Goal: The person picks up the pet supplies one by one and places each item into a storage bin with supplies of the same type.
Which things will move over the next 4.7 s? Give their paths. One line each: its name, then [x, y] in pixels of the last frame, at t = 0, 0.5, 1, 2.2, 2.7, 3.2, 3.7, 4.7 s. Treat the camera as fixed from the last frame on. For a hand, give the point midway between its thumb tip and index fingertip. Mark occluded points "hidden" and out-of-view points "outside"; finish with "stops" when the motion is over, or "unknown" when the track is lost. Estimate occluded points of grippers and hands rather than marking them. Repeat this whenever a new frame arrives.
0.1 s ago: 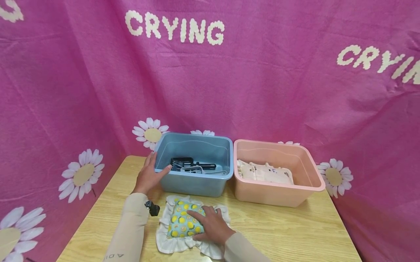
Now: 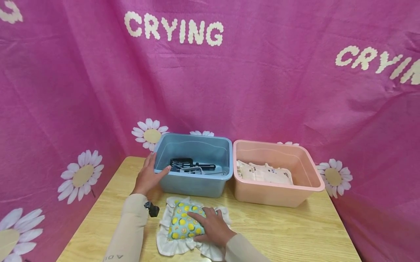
lemon-print pet pillow with white ruffle: [191, 223] [192, 225] [192, 224] [220, 215] [231, 210] [245, 199] [258, 188] [268, 170]
right hand: [194, 221] [195, 220] [197, 218] [227, 210] [238, 207] [251, 197] [262, 188] [272, 172]

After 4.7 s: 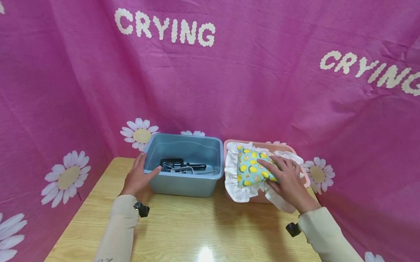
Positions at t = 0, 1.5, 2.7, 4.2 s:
lemon-print pet pillow with white ruffle: [258, 169] [258, 157] [253, 164] [252, 166]
right hand: [262, 170] [261, 158] [256, 164] [253, 164]

